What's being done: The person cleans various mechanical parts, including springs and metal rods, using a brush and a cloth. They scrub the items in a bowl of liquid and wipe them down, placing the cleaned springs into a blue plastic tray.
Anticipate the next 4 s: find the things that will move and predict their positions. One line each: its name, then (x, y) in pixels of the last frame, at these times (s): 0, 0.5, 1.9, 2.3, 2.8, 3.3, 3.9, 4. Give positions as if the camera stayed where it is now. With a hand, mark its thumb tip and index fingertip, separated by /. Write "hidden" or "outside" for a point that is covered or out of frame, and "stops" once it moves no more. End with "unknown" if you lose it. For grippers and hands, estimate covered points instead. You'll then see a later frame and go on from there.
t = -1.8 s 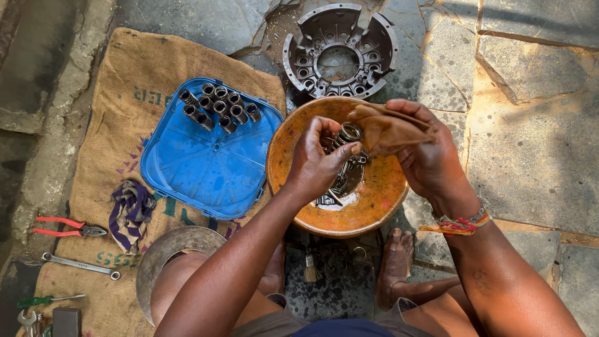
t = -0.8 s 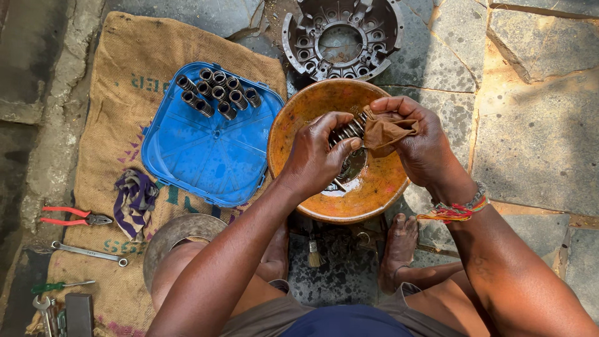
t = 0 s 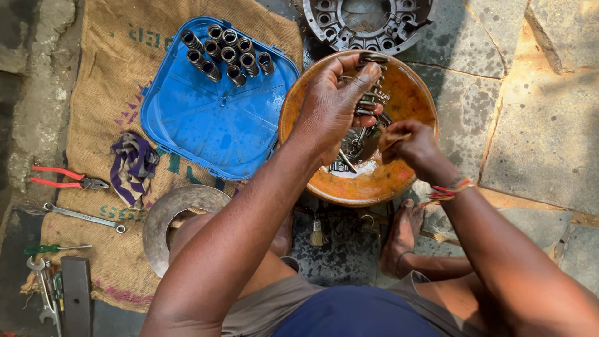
steel coil spring: (370, 82) (347, 82) (340, 85) (352, 84) (365, 94) (383, 93) (382, 90) (377, 91)
brown cloth: (389, 142) hidden hidden (381, 120) (400, 100) (384, 92) (418, 102) (409, 113)
left hand: (374, 69)/(371, 63) (356, 74)/(349, 58) (350, 82)/(345, 69) (361, 70)/(356, 66) (375, 85)/(362, 74) (393, 87)/(390, 83) (393, 88)/(378, 70) (387, 88)/(373, 71)
right hand: (389, 148)/(388, 132) (351, 141)/(358, 124) (345, 140)/(350, 122) (394, 108)/(379, 107) (409, 74)/(402, 65) (380, 39)/(381, 61) (433, 59)/(414, 76) (419, 70)/(408, 77)

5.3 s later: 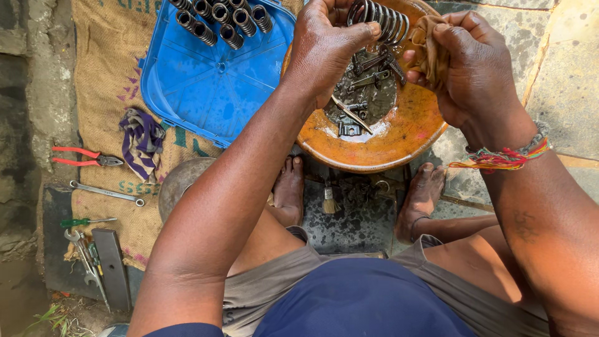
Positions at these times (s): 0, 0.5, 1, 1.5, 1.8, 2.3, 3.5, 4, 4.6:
steel coil spring: (379, 21) (389, 21) (405, 28) (409, 31) (419, 27) (416, 28) (425, 75) (399, 16) (401, 18)
brown cloth: (429, 51) (421, 65) (425, 74) (427, 73) (440, 62) (444, 59) hidden (392, 85) (406, 66)
left hand: (375, 27)/(365, 6) (380, 33)/(374, 6) (391, 40)/(385, 7) (394, 20)/(384, 23) (396, 18)/(390, 30) (391, 22)/(390, 22) (410, 78)/(414, 48) (368, 18)/(384, 29) (390, 47)/(374, 24)
right hand: (444, 26)/(437, 24) (426, 33)/(419, 26) (416, 50)/(411, 39) (421, 46)/(413, 41) (433, 35)/(426, 42) (432, 41)/(424, 35) (436, 41)/(413, 50) (410, 49)/(385, 57) (428, 40)/(397, 28)

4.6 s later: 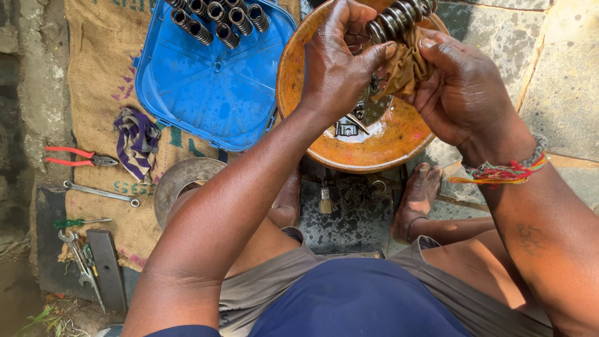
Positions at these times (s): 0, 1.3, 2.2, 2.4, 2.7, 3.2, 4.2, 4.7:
steel coil spring: (401, 17) (244, 69) (252, 41) stops
brown cloth: (406, 66) hidden hidden hidden hidden hidden (394, 109) (388, 100)
left hand: (391, 46)/(374, 23) (250, 74)/(233, 60) (257, 52)/(246, 38) (292, 44)/(284, 33) (368, 84)/(375, 47) (357, 90)/(363, 81) (332, 2)/outside outside/(327, 11)
right hand: (429, 39)/(398, 27) (385, 120)/(385, 121) (389, 125)/(390, 126) (388, 124)/(389, 130) (397, 130)/(397, 134) (426, 117)/(429, 135) (390, 122)/(394, 112) (362, 114)/(368, 97)

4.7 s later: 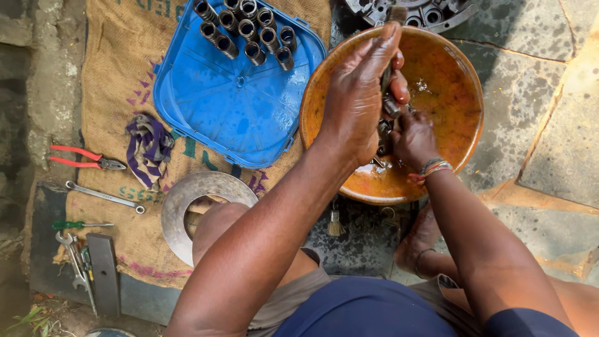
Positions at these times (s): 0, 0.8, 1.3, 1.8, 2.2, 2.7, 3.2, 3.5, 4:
brown cloth: (447, 142) (431, 121) (464, 56) (497, 59) (411, 122) (408, 146) stops
dark metal lever: (391, 61) (391, 56) (405, 70) (418, 57) (395, 66) (393, 60) (407, 58) (408, 77) (411, 88)
white toothbrush: (377, 161) (377, 161) (377, 161) (377, 161) (377, 161) (395, 140) (410, 122) (492, 136) (476, 142)
left hand: (392, 26)/(399, 47) (382, 34)/(415, 15) (394, 39)/(417, 26) (403, 50)/(424, 30) (396, 53)/(396, 43) (394, 66)/(385, 56) (405, 63)/(403, 42) (397, 68)/(418, 48) (392, 67)/(422, 65)
right hand: (391, 133)/(399, 115) (445, 109)/(442, 95) (435, 9)/(436, 22) (451, 40)/(453, 38) (405, 126)/(406, 118) (354, 138)/(359, 117) (409, 128)/(407, 115) (472, 139)/(462, 96) (438, 129)/(423, 89)

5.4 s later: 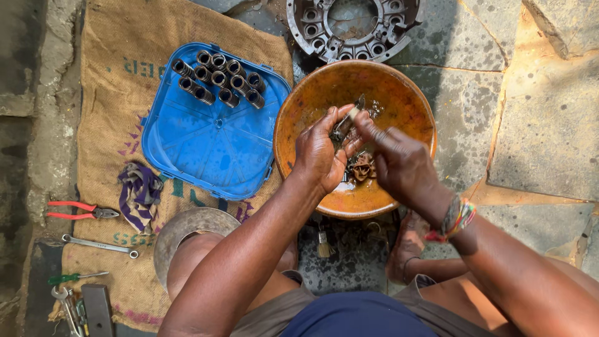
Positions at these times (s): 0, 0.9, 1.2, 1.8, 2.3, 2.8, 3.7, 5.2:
dark metal lever: (347, 122) (354, 127) (350, 130) (346, 126) (358, 116) (358, 113) (365, 110) (348, 138)
white toothbrush: (370, 129) (367, 145) (374, 133) (364, 146) (363, 136) (364, 135) (360, 138) (388, 133)
left hand: (329, 109)/(350, 106) (334, 110)/(359, 109) (331, 111)/(357, 108) (326, 105)/(354, 103) (332, 97)/(365, 101) (326, 97)/(362, 95) (329, 95)/(370, 94) (331, 112)/(362, 110)
right hand: (377, 151)/(356, 119) (379, 150)/(359, 122) (374, 155)/(356, 129) (365, 162)/(351, 131) (368, 157)/(352, 122) (367, 158)/(349, 122) (371, 159)/(349, 127) (378, 156)/(359, 128)

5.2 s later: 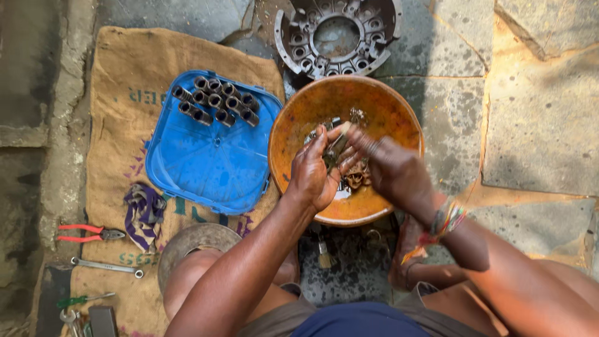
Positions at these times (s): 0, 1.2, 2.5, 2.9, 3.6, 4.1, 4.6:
dark metal lever: (336, 150) (338, 139) (336, 142) (357, 149) (357, 141) (347, 134) (345, 142)
white toothbrush: (358, 141) (349, 158) (400, 119) (395, 146) (395, 147) (378, 132) (350, 155)
left hand: (317, 126)/(348, 123) (314, 127)/(341, 123) (312, 125)/(343, 124) (335, 128)/(354, 135) (361, 152)/(354, 142) (332, 131)/(344, 131) (329, 135)/(342, 132)
right hand: (364, 165)/(342, 140) (365, 165)/(343, 139) (400, 126)/(392, 92) (379, 138)/(384, 95) (383, 135)/(388, 96) (378, 142)/(373, 104) (368, 163)/(347, 135)

